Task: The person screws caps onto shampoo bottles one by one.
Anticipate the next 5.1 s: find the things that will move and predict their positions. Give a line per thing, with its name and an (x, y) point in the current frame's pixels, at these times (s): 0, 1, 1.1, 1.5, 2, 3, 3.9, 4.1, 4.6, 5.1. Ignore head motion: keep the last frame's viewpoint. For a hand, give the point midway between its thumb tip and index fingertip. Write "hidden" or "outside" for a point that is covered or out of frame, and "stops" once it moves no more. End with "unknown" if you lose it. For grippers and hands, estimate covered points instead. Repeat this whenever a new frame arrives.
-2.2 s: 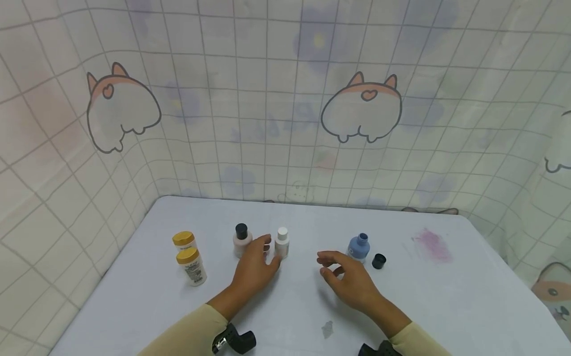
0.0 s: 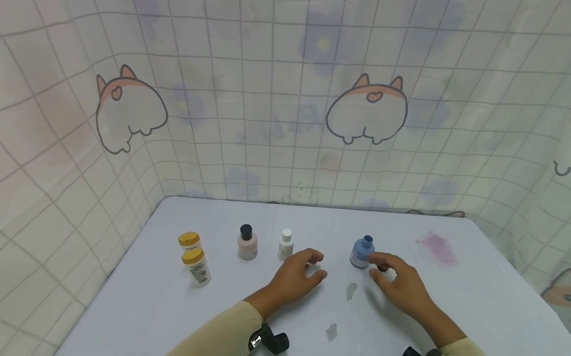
left hand: (322, 261) (333, 256) (335, 256) (343, 254) (347, 253) (355, 248) (358, 247) stops
right hand: (365, 260) (377, 255) (378, 255) stops

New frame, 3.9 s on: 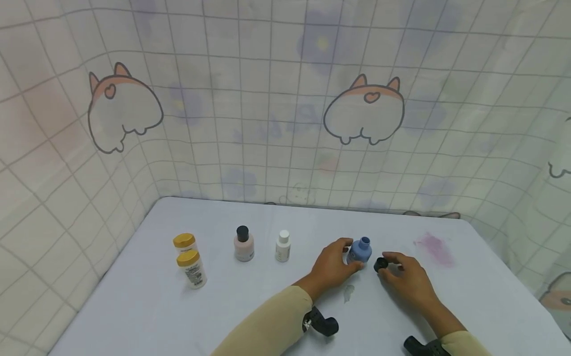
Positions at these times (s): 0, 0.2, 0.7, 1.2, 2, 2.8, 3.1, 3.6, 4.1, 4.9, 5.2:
blue shampoo bottle: (360, 252) (360, 252) (361, 252) (359, 252) (353, 255) (344, 263) (340, 268) (333, 273) (321, 276) (309, 280) (308, 280)
black bottle cap: (381, 264) (381, 264) (382, 264) (381, 262) (380, 263) (370, 263) (367, 264) (360, 266) (353, 268) (344, 268) (341, 267)
left hand: (355, 249) (356, 248) (357, 246) (356, 246) (351, 251) (343, 261) (339, 265) (331, 270) (320, 272) (310, 274) (309, 274)
right hand: (377, 258) (378, 258) (379, 259) (379, 258) (376, 259) (365, 259) (363, 261) (356, 262) (349, 264) (339, 266) (337, 265)

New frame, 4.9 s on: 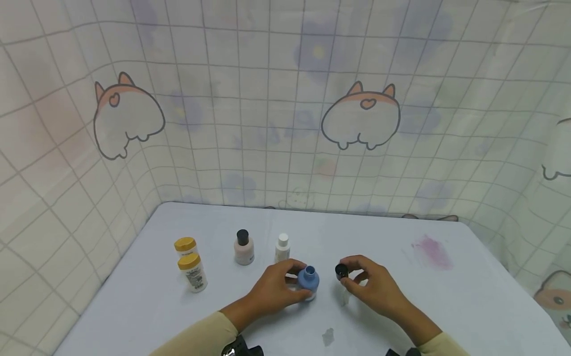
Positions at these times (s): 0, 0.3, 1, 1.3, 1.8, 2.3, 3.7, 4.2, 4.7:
black bottle cap: (342, 270) (339, 269) (334, 269) (333, 269) (330, 270) (325, 272) (318, 268) (314, 266) (310, 267)
right hand: (338, 268) (335, 268) (331, 267) (330, 268) (328, 269) (322, 270) (315, 265) (310, 263) (305, 264)

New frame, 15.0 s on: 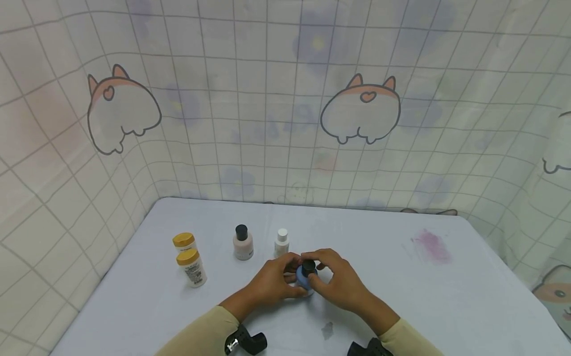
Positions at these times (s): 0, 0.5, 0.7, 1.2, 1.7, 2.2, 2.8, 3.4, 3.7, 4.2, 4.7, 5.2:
blue shampoo bottle: (304, 279) (305, 279) (305, 278) (305, 279) (305, 279) (305, 279) (306, 278) (308, 275) (309, 273) (315, 268) (320, 266) (323, 261)
black bottle cap: (309, 266) (309, 266) (309, 266) (308, 267) (308, 266) (308, 266) (309, 265) (310, 262) (312, 260) (317, 256) (322, 254) (325, 250)
left hand: (304, 273) (304, 274) (304, 274) (304, 273) (304, 273) (305, 273) (305, 274) (306, 270) (308, 269) (313, 264) (318, 262) (321, 259)
right hand: (305, 263) (305, 264) (304, 262) (306, 263) (304, 263) (303, 265) (304, 262) (315, 261) (321, 260) (328, 259) (334, 258) (336, 258)

